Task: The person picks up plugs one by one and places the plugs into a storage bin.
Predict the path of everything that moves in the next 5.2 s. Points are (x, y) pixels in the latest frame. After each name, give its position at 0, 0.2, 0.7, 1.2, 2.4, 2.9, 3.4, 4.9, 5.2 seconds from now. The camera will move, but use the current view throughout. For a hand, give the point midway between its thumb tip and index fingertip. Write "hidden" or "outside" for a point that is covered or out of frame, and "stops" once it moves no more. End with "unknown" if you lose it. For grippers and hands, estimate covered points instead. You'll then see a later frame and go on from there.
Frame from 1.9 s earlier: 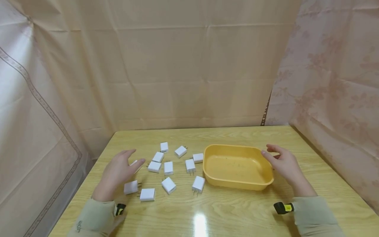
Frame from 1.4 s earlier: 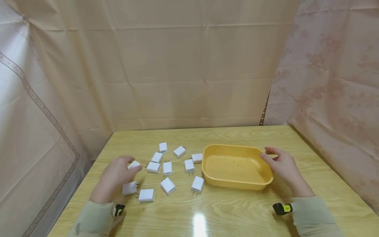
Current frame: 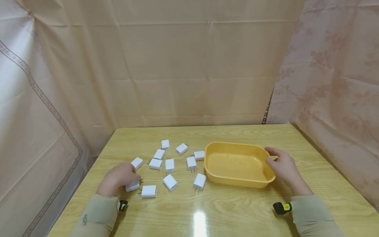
white charger plug: (133, 186) (133, 186) (132, 185) (134, 181) (170, 159) (187, 157) (203, 158) hidden (222, 167)
left hand: (138, 179) (137, 179) (136, 179) (139, 174) (171, 155) (187, 154) (203, 153) (222, 159) (223, 162)

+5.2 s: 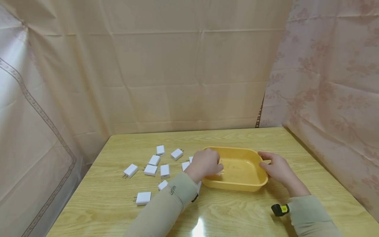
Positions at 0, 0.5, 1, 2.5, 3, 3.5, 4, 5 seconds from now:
left hand: (217, 166) (216, 166) (212, 162) (179, 165) (169, 171) (161, 179) (159, 184) (154, 196)

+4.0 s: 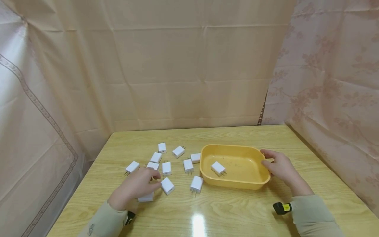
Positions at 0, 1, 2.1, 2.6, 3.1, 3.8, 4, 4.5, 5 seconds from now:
white charger plug: (146, 196) (146, 196) (148, 193) (149, 190) (147, 181) (153, 167) (157, 164) (171, 158) (181, 156)
left hand: (161, 181) (155, 194) (152, 198) (153, 194) (153, 183) (161, 169) (165, 165) (178, 159) (189, 157)

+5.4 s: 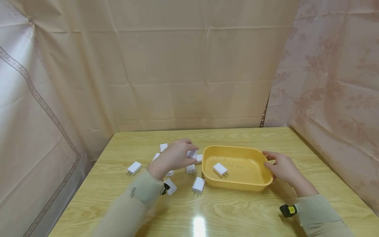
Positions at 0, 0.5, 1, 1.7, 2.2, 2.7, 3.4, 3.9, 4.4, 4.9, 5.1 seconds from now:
white charger plug: (191, 155) (205, 156) (215, 160) (218, 165) (217, 170) (218, 176) stops
left hand: (199, 156) (212, 157) (221, 162) (223, 166) (221, 171) (222, 172) (219, 167) (211, 162) (200, 159) (188, 160) (186, 162)

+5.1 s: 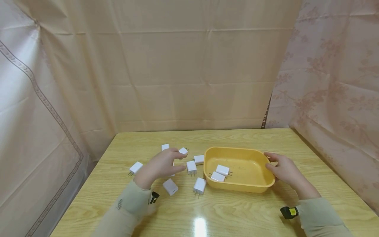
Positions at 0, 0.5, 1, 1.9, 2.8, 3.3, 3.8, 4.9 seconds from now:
white charger plug: (171, 187) (171, 187) (171, 187) (172, 186) (172, 185) (173, 185) (174, 184) (185, 170)
left hand: (187, 162) (182, 169) (181, 175) (178, 182) (175, 190) (176, 189) (177, 186) (189, 173)

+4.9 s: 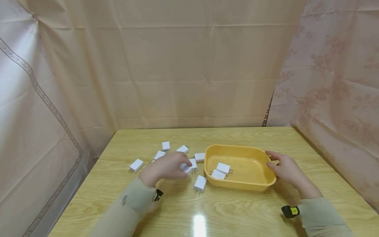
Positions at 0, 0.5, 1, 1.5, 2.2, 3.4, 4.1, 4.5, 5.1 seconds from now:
white charger plug: (186, 169) (196, 163) (205, 159) (213, 156) (217, 157) (215, 162) stops
left hand: (190, 171) (201, 165) (210, 162) (218, 159) (221, 159) (218, 162) (213, 158) (205, 155) (193, 153)

